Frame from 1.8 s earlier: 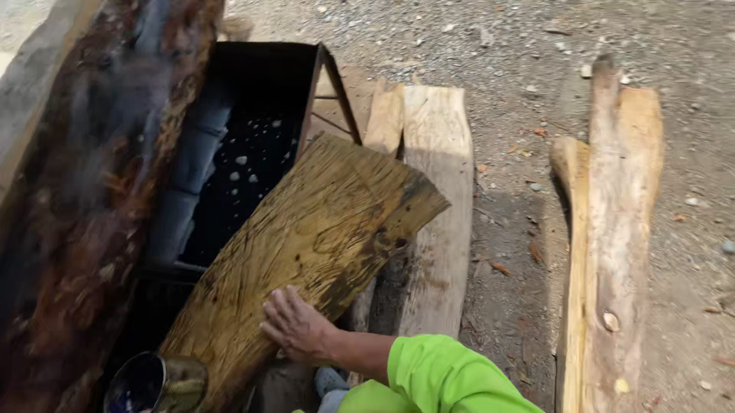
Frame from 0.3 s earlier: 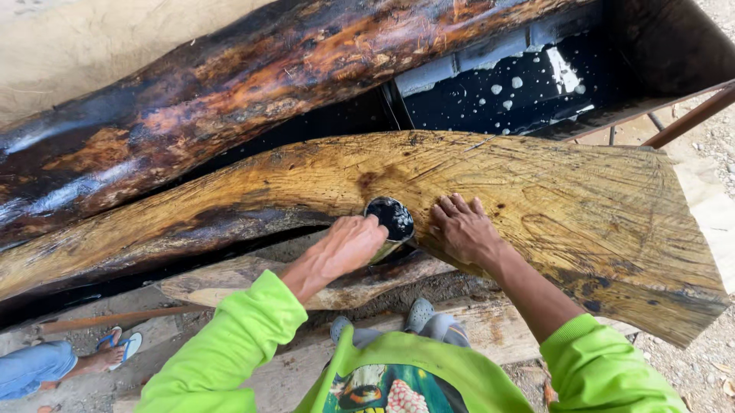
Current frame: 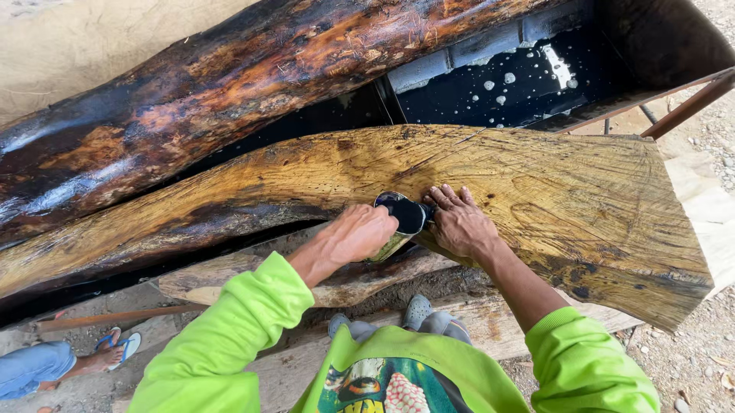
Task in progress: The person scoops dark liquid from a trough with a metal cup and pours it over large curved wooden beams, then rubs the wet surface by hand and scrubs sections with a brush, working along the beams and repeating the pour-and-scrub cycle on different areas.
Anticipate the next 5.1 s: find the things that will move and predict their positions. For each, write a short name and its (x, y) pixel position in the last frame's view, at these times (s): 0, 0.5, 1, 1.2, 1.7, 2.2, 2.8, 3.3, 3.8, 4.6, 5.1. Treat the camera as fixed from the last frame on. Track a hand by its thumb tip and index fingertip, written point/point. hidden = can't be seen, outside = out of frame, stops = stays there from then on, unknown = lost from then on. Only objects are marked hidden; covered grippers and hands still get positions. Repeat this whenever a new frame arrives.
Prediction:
metal cup: (399, 223) (350, 203) (373, 198) (369, 198) (362, 174) (375, 176) (376, 179) (387, 176) (393, 179) (427, 198) (385, 185)
left hand: (373, 233)/(376, 232) (332, 214)/(334, 218) (352, 211)/(351, 213) (348, 211)/(352, 210) (357, 192)/(361, 188) (379, 205)/(381, 176) (351, 168)/(351, 173) (296, 307)/(297, 300) (298, 275)/(305, 275) (373, 193)/(384, 188) (339, 181)/(349, 171)
right hand: (428, 220)/(426, 197) (428, 213)/(439, 188) (429, 213)/(439, 187) (430, 214)/(441, 189) (383, 169)/(392, 137) (374, 166)/(381, 146) (371, 195)/(376, 166) (394, 191)/(402, 182) (405, 194)/(407, 174) (430, 216)/(431, 197) (389, 204)/(390, 185)

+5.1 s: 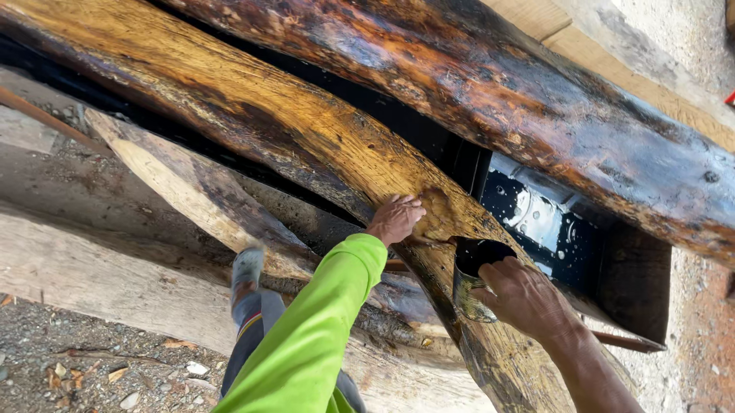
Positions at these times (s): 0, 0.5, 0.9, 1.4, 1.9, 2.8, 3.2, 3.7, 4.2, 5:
metal cup: (481, 276) (449, 261) (419, 231) (400, 205) (363, 182) (369, 217) (396, 237) (352, 200) (318, 164) (374, 210)
left hand: (414, 213)/(424, 210) (409, 203)/(415, 202) (381, 177)/(386, 173) (344, 156)/(349, 152) (314, 140)/(318, 135) (286, 137)/(292, 123) (308, 152)/(315, 137) (277, 133)/(283, 120) (253, 125)/(258, 109) (265, 137)/(274, 116)
right hand: (473, 295)/(479, 276) (437, 274)/(444, 257) (405, 246)/(418, 231) (386, 221)/(402, 208) (347, 201)/(365, 188) (353, 231)/(369, 219) (381, 248)/(397, 235) (337, 214)/(356, 204) (307, 182)/(326, 170) (361, 227)/(376, 213)

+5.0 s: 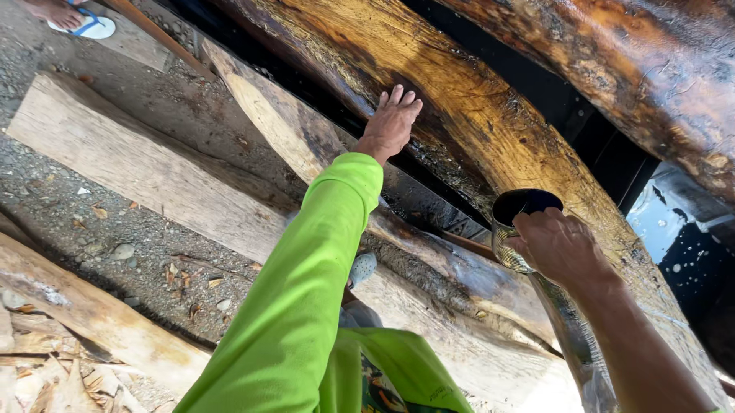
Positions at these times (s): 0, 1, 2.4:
metal cup: (525, 228) (438, 145) (460, 164)
left hand: (411, 117)/(425, 92) (379, 95)/(394, 78) (360, 71)/(365, 56)
right hand: (507, 246)/(523, 230) (417, 161)/(433, 150) (444, 178)/(461, 167)

